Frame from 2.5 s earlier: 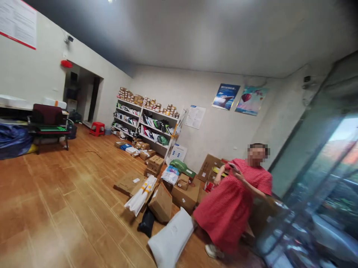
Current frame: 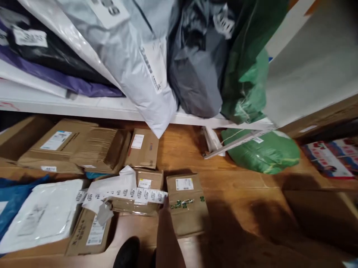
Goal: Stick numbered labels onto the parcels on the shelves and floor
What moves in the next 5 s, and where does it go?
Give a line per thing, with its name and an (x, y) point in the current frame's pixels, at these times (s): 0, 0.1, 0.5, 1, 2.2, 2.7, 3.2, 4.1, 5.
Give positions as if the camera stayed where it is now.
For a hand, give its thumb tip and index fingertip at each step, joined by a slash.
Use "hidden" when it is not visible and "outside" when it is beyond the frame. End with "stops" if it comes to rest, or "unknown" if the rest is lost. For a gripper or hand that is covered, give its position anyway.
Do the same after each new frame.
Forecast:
strip of numbered labels: hidden (129, 194) hidden hidden hidden hidden outside outside outside
taped brown cardboard box with white and yellow shipping label: (141, 191) (141, 191) (141, 191) (141, 191) (141, 191) (141, 191) (141, 192) (131, 201) (131, 201)

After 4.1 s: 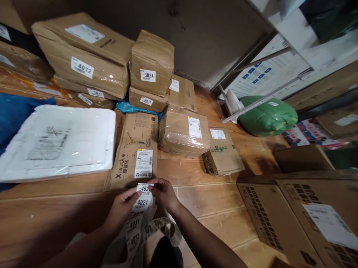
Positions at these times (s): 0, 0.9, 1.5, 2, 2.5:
left hand: (144, 189)/(146, 186) (140, 190)/(141, 191) (139, 193)/(139, 195) (143, 190)/(144, 190) (143, 189)/(145, 192)
right hand: (146, 185)/(148, 183) (143, 190)/(145, 188) (144, 190)/(144, 190) (152, 184)/(148, 187) (154, 183)/(149, 187)

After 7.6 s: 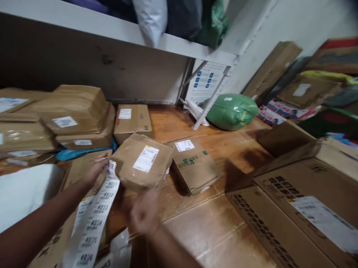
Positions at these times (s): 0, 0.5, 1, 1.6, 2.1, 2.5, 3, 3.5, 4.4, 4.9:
strip of numbered labels: (101, 208) (61, 246) outside outside outside outside outside outside outside outside
taped brown cardboard box with white and yellow shipping label: (143, 163) (145, 172) (149, 177) stops
left hand: (111, 159)/(113, 163) (71, 204)/(89, 196) (22, 266)/(66, 232) outside outside outside/(62, 262) outside outside outside outside

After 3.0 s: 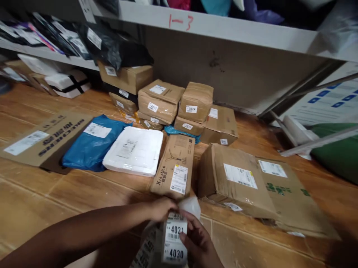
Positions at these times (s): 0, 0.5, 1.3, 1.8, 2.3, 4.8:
strip of numbered labels: (175, 240) (125, 235) (113, 206) (117, 199) (112, 199) (77, 206)
left hand: (178, 224)/(178, 220) (127, 222)/(132, 212) (107, 191)/(114, 184) (104, 188)/(109, 172) (100, 191)/(104, 164) (76, 195)/(77, 206)
right hand: (184, 233)/(180, 213) (127, 242)/(128, 217) (120, 193)/(127, 179) unknown

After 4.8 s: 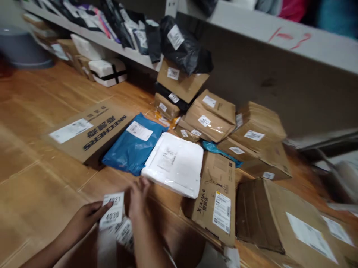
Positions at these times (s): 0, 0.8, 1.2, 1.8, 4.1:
strip of numbered labels: (114, 220) (137, 235) (136, 230) (127, 219) (119, 206)
left hand: (116, 207)/(111, 216) (130, 200)/(124, 216) (131, 201)/(127, 210) (127, 194)/(124, 207) (122, 183)/(121, 190)
right hand: (132, 179)/(132, 178) (136, 196)/(141, 190) (137, 198)/(142, 190) (132, 204)/(133, 203) (125, 203)/(127, 191)

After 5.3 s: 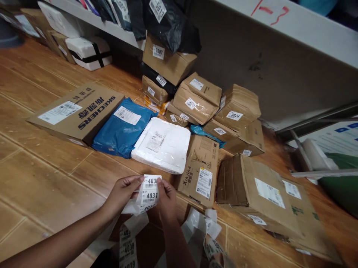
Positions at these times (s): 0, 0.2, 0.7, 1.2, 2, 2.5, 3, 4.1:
strip of numbered labels: (147, 203) (148, 200) (132, 182) (128, 179) (130, 185) (134, 183) stops
flat white foam parcel: (162, 144) (162, 144) (164, 143) (165, 144) (163, 148) (165, 149) (164, 152) (164, 148)
left hand: (149, 178)/(149, 180) (149, 178)/(148, 180) (137, 156)/(137, 157) (141, 146)/(137, 149) (141, 150)/(137, 149) (143, 146)/(138, 144) (142, 155)/(137, 156) (140, 150)/(137, 149)
right hand: (159, 178)/(151, 184) (158, 178)/(151, 184) (182, 168)/(181, 167) (186, 160)/(180, 169) (186, 167)/(182, 169) (192, 165)/(187, 168) unknown

